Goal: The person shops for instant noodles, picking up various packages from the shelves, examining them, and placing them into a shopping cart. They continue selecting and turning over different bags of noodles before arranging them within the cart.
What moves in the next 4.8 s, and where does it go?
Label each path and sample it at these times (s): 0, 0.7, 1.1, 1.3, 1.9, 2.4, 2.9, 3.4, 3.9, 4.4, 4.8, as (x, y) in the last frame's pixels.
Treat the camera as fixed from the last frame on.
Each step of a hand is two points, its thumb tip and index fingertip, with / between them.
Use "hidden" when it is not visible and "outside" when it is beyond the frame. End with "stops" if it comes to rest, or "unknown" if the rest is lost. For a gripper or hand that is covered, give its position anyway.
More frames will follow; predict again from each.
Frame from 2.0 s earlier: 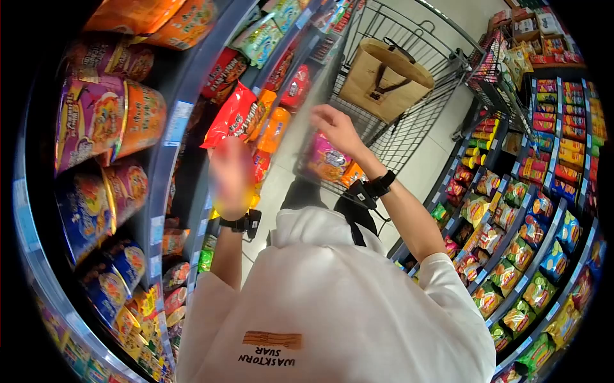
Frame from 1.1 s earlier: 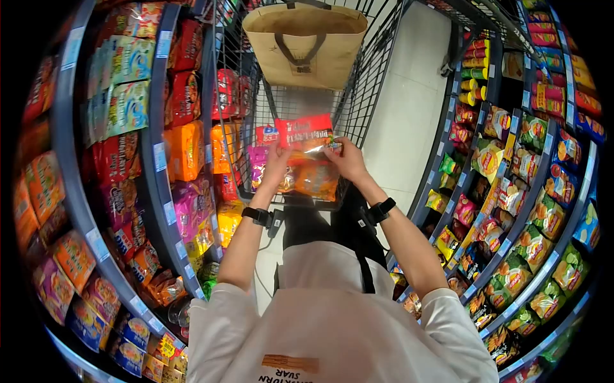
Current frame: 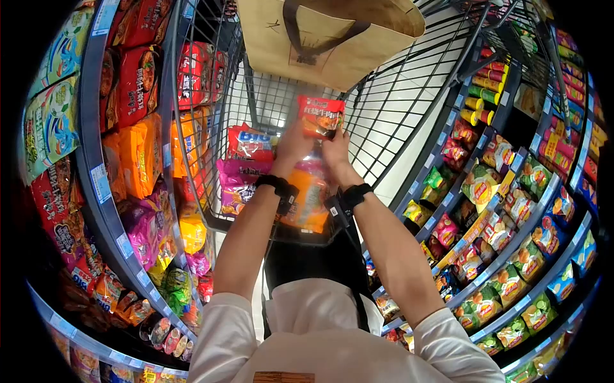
red instant noodle packet: (53, 188) (53, 188) (59, 189) (59, 188) (62, 184) (56, 217) (131, 228) (270, 143) (276, 114) (273, 109) (267, 104)
left hand: (309, 135)/(307, 121) (135, 230)/(122, 222) (72, 222)/(64, 221) (66, 213)/(55, 211) (68, 205)/(62, 213) (68, 241)/(65, 239) (128, 261)/(112, 243) (255, 150)/(241, 141) (258, 122)/(250, 105) (262, 122)/(254, 113) (265, 144)/(262, 132)
right hand: (324, 135)/(331, 119) (188, 170)/(183, 160) (91, 228)/(90, 219) (85, 223)/(83, 210) (103, 232)/(97, 215) (115, 256)/(110, 234) (171, 225)/(178, 196) (291, 153)/(304, 137) (285, 131)/(296, 118) (278, 127)/(284, 125) (274, 129)/(275, 118)

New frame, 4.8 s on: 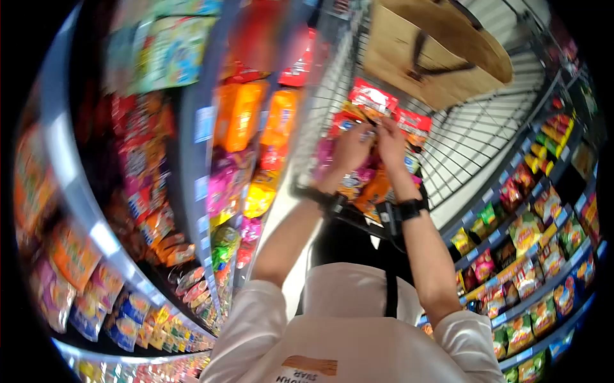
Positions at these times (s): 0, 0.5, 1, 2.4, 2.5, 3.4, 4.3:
red instant noodle packet: hidden (146, 143) (157, 121) (408, 135) (408, 129) (411, 120) (411, 120)
left hand: (370, 136)/(369, 126) (172, 162)/(166, 160) (160, 126)/(152, 126) (397, 138)/(394, 128) (400, 136)/(396, 127) (379, 148)/(380, 142) (336, 277)/(342, 272)
right hand: (379, 126)/(380, 117) (235, 166)/(237, 155) (251, 190)/(254, 181) (419, 150)/(423, 146) (423, 144)/(425, 142) (427, 155)/(419, 148) (406, 296)/(401, 286)

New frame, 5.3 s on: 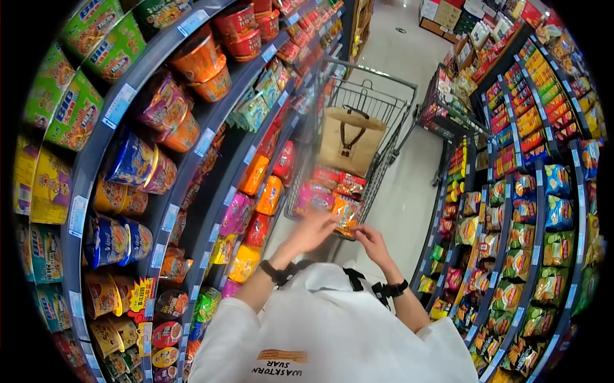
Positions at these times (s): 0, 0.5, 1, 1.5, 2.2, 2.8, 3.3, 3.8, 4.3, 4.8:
red instant noodle packet: (326, 178) (326, 178) (326, 178) (326, 178) (326, 178) (307, 220) (307, 251) (316, 286) (324, 308) (326, 324)
red instant noodle packet: (351, 186) (351, 186) (351, 186) (351, 186) (351, 186) (333, 230) (335, 253) (341, 274) (343, 289) (337, 301)
metal shopping cart: (347, 155) (347, 155) (347, 155) (347, 155) (347, 155) (329, 199) (323, 230) (320, 260) (316, 289) (312, 315)
purple instant noodle packet: (315, 199) (315, 199) (315, 199) (315, 199) (315, 199) (290, 255) (300, 295) (330, 330) (355, 345) (362, 352)
left hand: (334, 226)/(334, 220) (316, 239)/(318, 227) (330, 242)/(331, 227) (336, 245)/(335, 231) (326, 257)/(318, 251) (328, 287)/(319, 288) (346, 316)/(343, 319) (378, 329)/(375, 331) (397, 326)/(397, 328) (397, 325)/(397, 327)
right hand: (358, 233)/(353, 231) (352, 240)/(349, 238) (364, 224)/(361, 218) (373, 219)/(365, 213) (386, 189)/(379, 180) (392, 184)/(388, 184) (383, 207)/(380, 208) (369, 226)/(367, 227) (339, 251)/(336, 254) (320, 277)/(305, 282)

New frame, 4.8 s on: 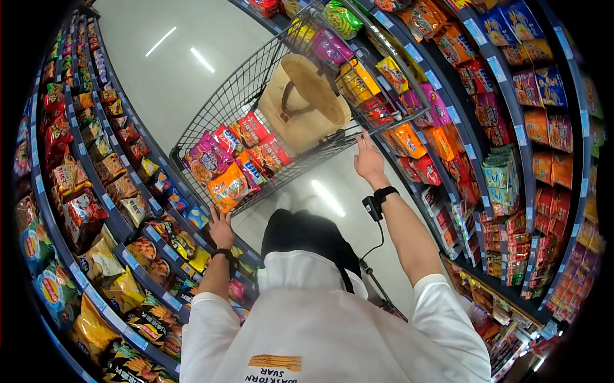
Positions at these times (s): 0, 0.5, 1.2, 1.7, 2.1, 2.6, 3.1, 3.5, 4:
red instant noodle packet: (250, 129) (246, 128) (261, 146) (269, 153) (262, 149) (281, 145) (275, 148) stops
red instant noodle packet: (271, 153) (271, 150) (292, 149) (297, 147) (289, 138) (306, 126) (300, 126) stops
metal shopping cart: (283, 120) (278, 112) (280, 117) (275, 118) (265, 114) (289, 120) (282, 126) (278, 130) (279, 130)
purple instant noodle packet: (207, 158) (207, 163) (244, 197) (270, 203) (274, 197) (313, 185) stops
left hand: (229, 216)/(224, 214) (241, 216)/(237, 210) (311, 220)/(302, 221) (340, 207)/(328, 208) (341, 188)/(332, 185) (357, 199)/(355, 187) (350, 200)/(342, 202) (350, 203)/(338, 198) (329, 202)/(319, 197)
right hand: (359, 158)/(360, 138) (364, 150)/(364, 127) (433, 185)/(429, 175) (447, 182)/(444, 173) (454, 183)/(450, 177) (456, 201)/(452, 196) (441, 200)/(436, 195) (407, 181)/(402, 178) (352, 149)/(347, 148)

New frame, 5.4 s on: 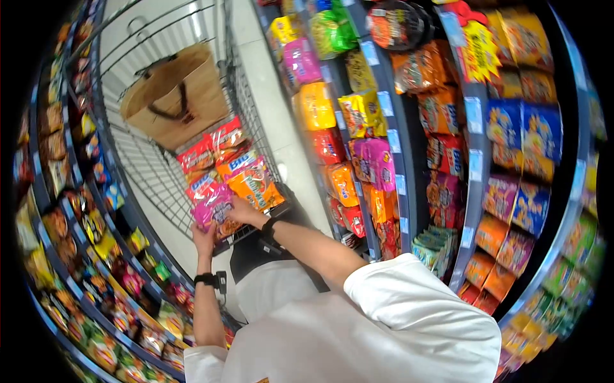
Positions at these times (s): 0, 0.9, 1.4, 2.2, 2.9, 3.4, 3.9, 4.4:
purple instant noodle packet: (215, 208) (313, 267) (408, 253) (423, 200) (435, 196) stops
left hand: (212, 222)/(203, 219) (291, 271)/(290, 255) (402, 244)/(404, 232) (444, 191)/(444, 190) (434, 185)/(435, 180) (435, 185)/(433, 180) (433, 202)/(435, 191) (297, 251)/(291, 249)
right hand: (224, 214)/(228, 202) (320, 276)/(317, 256) (400, 261)/(403, 252) (418, 208)/(417, 203) (424, 210)/(427, 202) (425, 210)/(427, 203) (420, 225)/(425, 218) (381, 245)/(380, 235)

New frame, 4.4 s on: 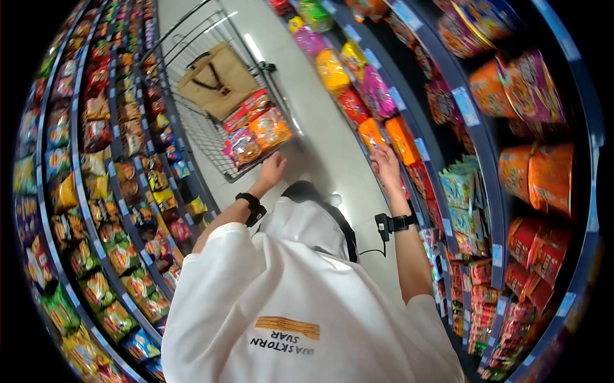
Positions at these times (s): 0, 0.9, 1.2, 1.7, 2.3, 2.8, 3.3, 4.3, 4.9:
purple instant noodle packet: (243, 147) (241, 147) (245, 148) (230, 132) (293, 133) (395, 177) (431, 117) (429, 117) (434, 116)
left hand: (285, 161)/(282, 161) (235, 153)/(229, 155) (238, 156)/(232, 157) (219, 140)/(215, 140) (269, 114)/(275, 113) (380, 173)/(390, 150) (424, 103)/(428, 89) (418, 98)/(419, 90) (423, 111)/(428, 100)
right hand: (375, 154)/(376, 146) (243, 142)/(246, 133) (243, 144)/(247, 135) (233, 127)/(241, 114) (305, 142)/(315, 128) (404, 197)/(408, 188) (433, 133)/(436, 135) (425, 133)/(436, 141) (434, 127)/(442, 130)

